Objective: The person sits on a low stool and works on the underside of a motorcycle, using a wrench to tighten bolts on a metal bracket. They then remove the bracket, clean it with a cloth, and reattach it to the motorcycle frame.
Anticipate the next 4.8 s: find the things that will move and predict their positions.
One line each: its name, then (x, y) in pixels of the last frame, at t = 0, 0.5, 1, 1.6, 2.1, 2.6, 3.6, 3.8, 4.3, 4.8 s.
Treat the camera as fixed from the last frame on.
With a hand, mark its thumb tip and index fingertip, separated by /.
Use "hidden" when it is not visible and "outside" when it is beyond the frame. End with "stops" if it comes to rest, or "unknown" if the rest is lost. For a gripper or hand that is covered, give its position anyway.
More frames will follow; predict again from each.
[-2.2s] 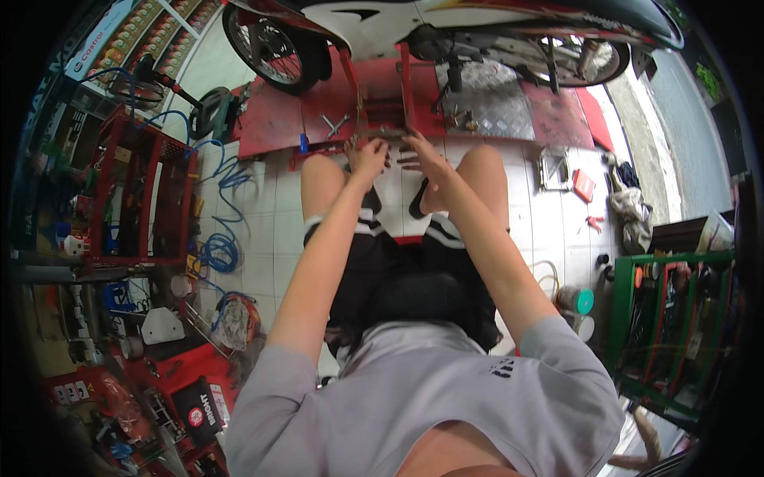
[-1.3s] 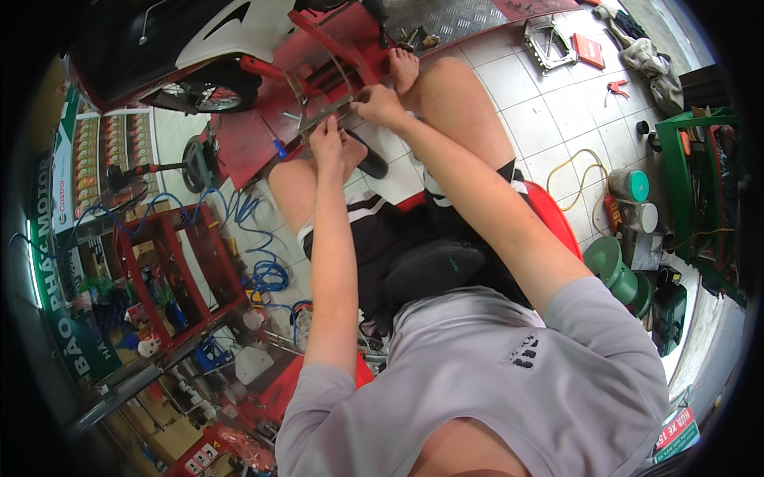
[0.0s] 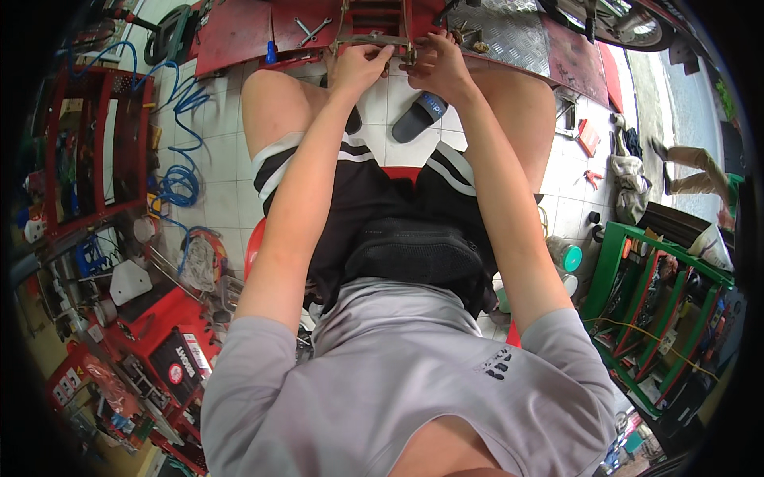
right hand: (427, 35)/(416, 40) (434, 37)/(417, 41) (431, 37)/(416, 43) (431, 38)/(417, 44) (421, 45)/(426, 40) (430, 37)/(424, 42) (426, 42)/(407, 50) (429, 38)/(423, 35) (429, 37)/(417, 48) (445, 33)/(433, 37)

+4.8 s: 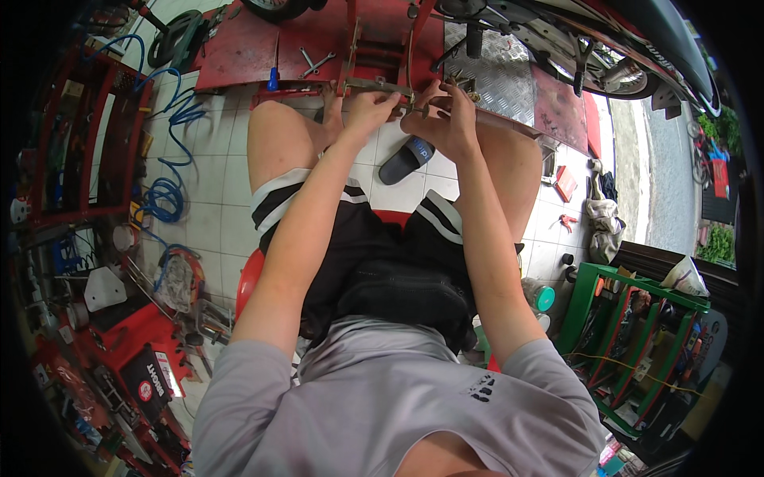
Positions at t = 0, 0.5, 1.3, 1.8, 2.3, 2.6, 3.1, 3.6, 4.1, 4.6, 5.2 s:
left hand: (398, 92)/(401, 99) (393, 81)/(411, 102) (393, 77)/(412, 102) (393, 76)/(412, 102) (393, 75)/(411, 104) (392, 75)/(410, 104) (402, 91)/(405, 108) (404, 102)/(400, 108) stops
right hand: (446, 85)/(433, 87) (450, 88)/(443, 92) (448, 91)/(441, 92) (453, 90)/(445, 94) (444, 92)/(442, 87) (457, 89)/(453, 86) (443, 94)/(433, 96) (440, 89)/(420, 98) (445, 86)/(424, 92) stops

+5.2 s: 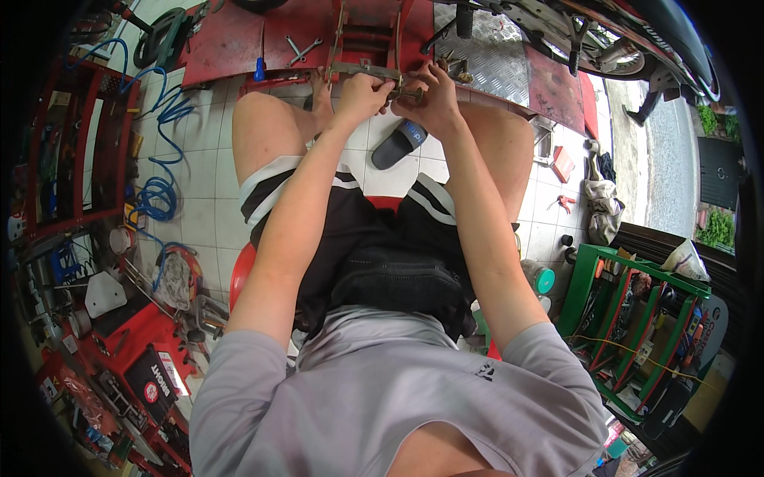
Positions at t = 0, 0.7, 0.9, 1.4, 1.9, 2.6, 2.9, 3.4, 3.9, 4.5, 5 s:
left hand: (393, 87)/(387, 94) (392, 90)/(387, 93) (395, 85)/(391, 86) (396, 83)/(391, 84) (394, 83)/(389, 92) (393, 86)/(390, 98) (393, 84)/(392, 93) (392, 78)/(399, 92) stops
right hand: (431, 67)/(412, 74) (431, 71)/(413, 81) (434, 71)/(421, 77) (431, 70)/(421, 73) (435, 68)/(429, 70) (427, 73)/(424, 84) (437, 70)/(430, 74) stops

